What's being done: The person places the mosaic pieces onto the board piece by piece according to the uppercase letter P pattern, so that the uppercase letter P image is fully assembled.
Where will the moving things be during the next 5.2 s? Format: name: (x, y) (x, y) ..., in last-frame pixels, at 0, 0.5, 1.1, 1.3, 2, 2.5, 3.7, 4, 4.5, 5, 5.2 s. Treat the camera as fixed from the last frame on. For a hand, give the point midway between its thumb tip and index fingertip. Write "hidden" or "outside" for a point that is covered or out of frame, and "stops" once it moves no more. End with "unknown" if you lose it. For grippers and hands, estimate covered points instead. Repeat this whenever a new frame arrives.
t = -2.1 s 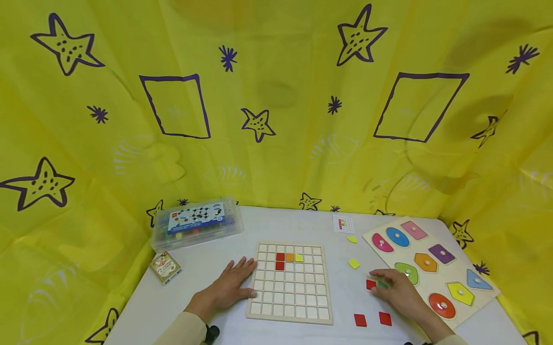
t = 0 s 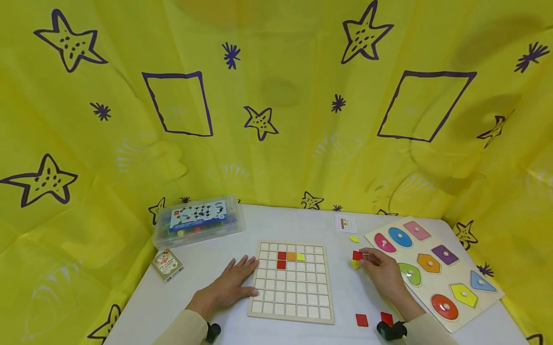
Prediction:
red square tile: (358, 256) (342, 251) (326, 250) (318, 251) (290, 264) (282, 271) stops
right hand: (365, 259) (349, 253) (333, 251) (324, 253) (296, 266) (287, 274) (289, 272) (301, 271) (352, 279) (382, 305) (386, 313)

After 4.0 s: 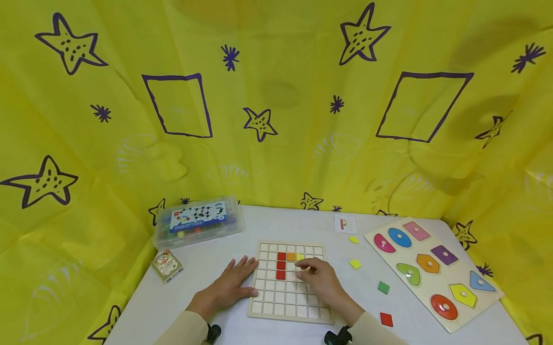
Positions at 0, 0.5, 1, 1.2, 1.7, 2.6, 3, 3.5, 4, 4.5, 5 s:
red square tile: (386, 319) (386, 319) (386, 319) (386, 319) (385, 312) (378, 307) (380, 293) (373, 272) (354, 259) (332, 256) (310, 257)
right hand: (300, 271) (352, 279) (382, 305) (385, 313) (386, 314) (382, 309) (383, 294) (379, 274) (360, 261) (338, 256) (316, 259)

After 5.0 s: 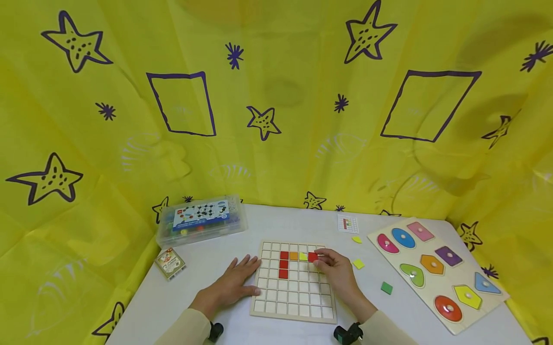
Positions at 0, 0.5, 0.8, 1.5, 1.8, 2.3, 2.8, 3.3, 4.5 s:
red square tile: (313, 257) (292, 272) (285, 278) (284, 284) stops
red square tile: (364, 320) (364, 320) (364, 320) (364, 320) (364, 320) (364, 320) (364, 320) (364, 320) (370, 282)
right hand: (318, 258) (297, 274) (291, 282) (288, 287) (287, 287) (290, 281) (326, 276) (361, 305) (375, 283)

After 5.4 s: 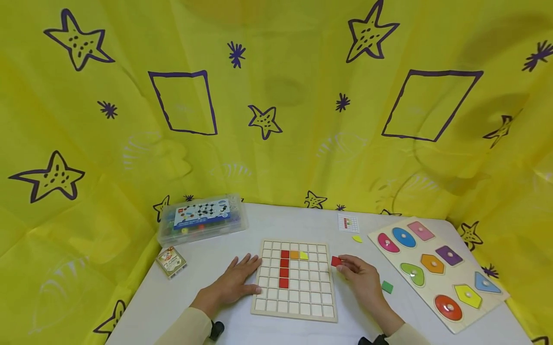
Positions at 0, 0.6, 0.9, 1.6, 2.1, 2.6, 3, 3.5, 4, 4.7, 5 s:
red square tile: (336, 261) (306, 271) (294, 282) (283, 294) stops
right hand: (343, 263) (311, 274) (299, 284) (288, 297) (287, 296) (291, 290) (317, 271) (353, 257) (374, 262) (393, 285) (392, 285)

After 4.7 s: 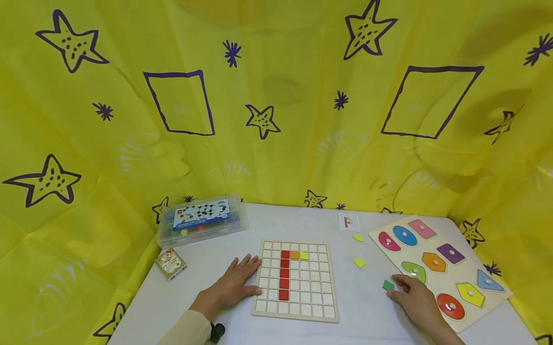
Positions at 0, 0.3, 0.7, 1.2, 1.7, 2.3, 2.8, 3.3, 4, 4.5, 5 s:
green square tile: (388, 286) (385, 283) (378, 274) (363, 263) (337, 257) (313, 259) (304, 263) (296, 272) stops
right hand: (395, 285) (393, 284) (385, 277) (371, 265) (346, 259) (319, 260) (309, 266) (301, 273) (300, 276) (303, 269) (321, 257)

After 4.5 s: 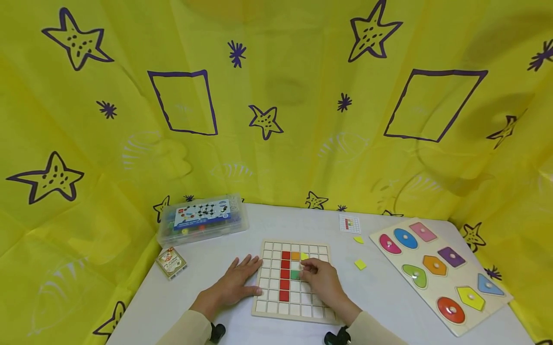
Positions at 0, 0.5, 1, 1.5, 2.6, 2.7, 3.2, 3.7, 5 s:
yellow quarter-circle tile: (359, 240) (359, 240) (359, 240) (359, 240) (356, 241) (355, 241) (352, 248) (347, 250) (331, 250)
right hand: (303, 270) (321, 259) (349, 250) (362, 247) (361, 243) (359, 244) (352, 250) (353, 253) (334, 252)

